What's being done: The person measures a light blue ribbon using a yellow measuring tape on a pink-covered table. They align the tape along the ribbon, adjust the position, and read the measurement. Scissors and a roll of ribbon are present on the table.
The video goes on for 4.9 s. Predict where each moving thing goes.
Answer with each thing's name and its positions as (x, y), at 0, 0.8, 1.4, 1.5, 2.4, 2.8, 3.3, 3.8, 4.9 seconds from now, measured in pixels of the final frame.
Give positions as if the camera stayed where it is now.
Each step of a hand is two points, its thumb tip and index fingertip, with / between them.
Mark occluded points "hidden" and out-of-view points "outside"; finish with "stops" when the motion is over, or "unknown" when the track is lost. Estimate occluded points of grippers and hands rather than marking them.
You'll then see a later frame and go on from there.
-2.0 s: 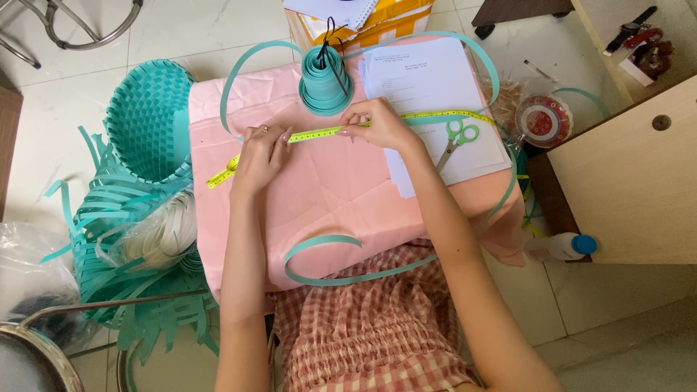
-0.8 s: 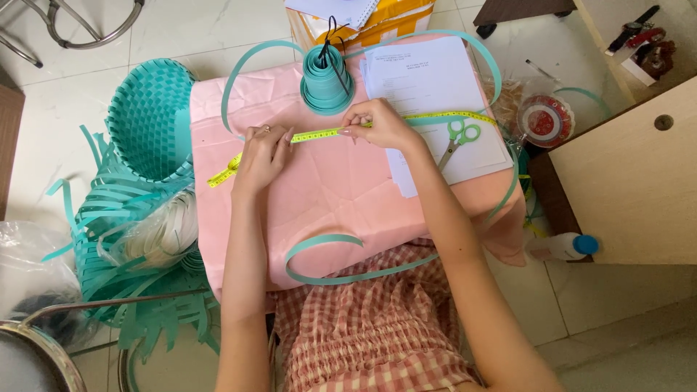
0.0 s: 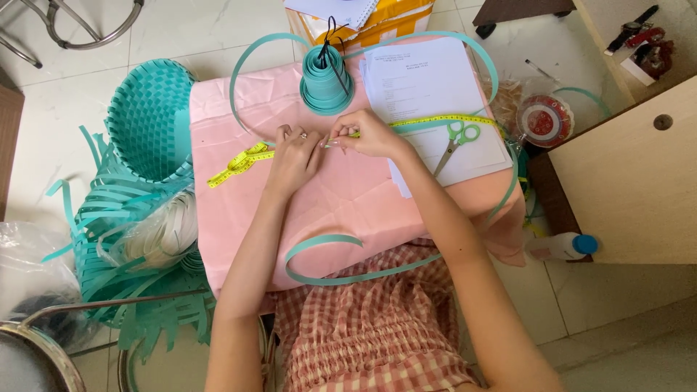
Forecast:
yellow measuring tape: (328, 144) (326, 132) (319, 136) (319, 136) (319, 137) (319, 137) (323, 143) (314, 134) (317, 135)
left hand: (321, 143)/(321, 145) (298, 136)/(297, 143) (300, 138)/(300, 146) (299, 138)/(299, 146) (298, 140)/(298, 146) (295, 138)/(296, 144) (319, 145)/(318, 145) (287, 138)/(289, 143) (288, 139)/(290, 144)
right hand: (336, 143)/(332, 140) (343, 120)/(347, 119) (337, 132)/(339, 131) (339, 133)/(338, 132) (341, 133)/(338, 133) (338, 132)/(336, 133) (334, 139)/(331, 141) (341, 138)/(341, 129) (349, 131)/(343, 127)

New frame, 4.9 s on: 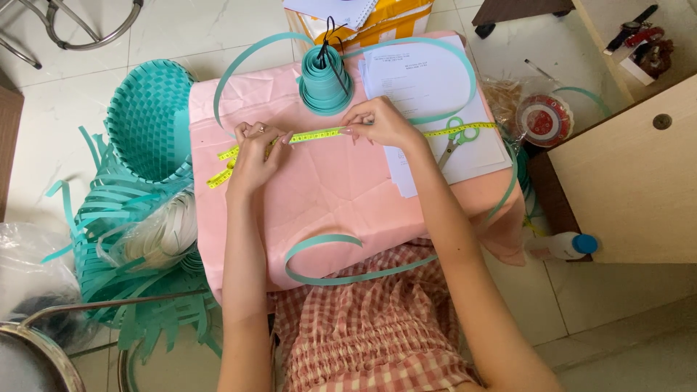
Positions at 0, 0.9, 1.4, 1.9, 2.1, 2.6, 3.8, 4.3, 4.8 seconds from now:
yellow measuring tape: (316, 135) (316, 134) (315, 134) (327, 144) (325, 146) (318, 137) (315, 147) (320, 152) (320, 145)
left hand: (286, 139)/(288, 144) (285, 139)/(288, 145) (283, 139)/(286, 141) (321, 144)/(319, 144) (319, 146)/(319, 150) (296, 140)/(297, 145) (318, 150)/(319, 150) (310, 153)/(315, 156) (301, 151)/(305, 153)
right hand: (347, 131)/(341, 127) (347, 129)/(341, 125) (346, 129)/(342, 127) (332, 143)/(328, 143) (330, 143)/(325, 143) (343, 132)/(336, 129) (331, 142)/(328, 145) (331, 146)/(327, 148) (339, 141)/(335, 138)

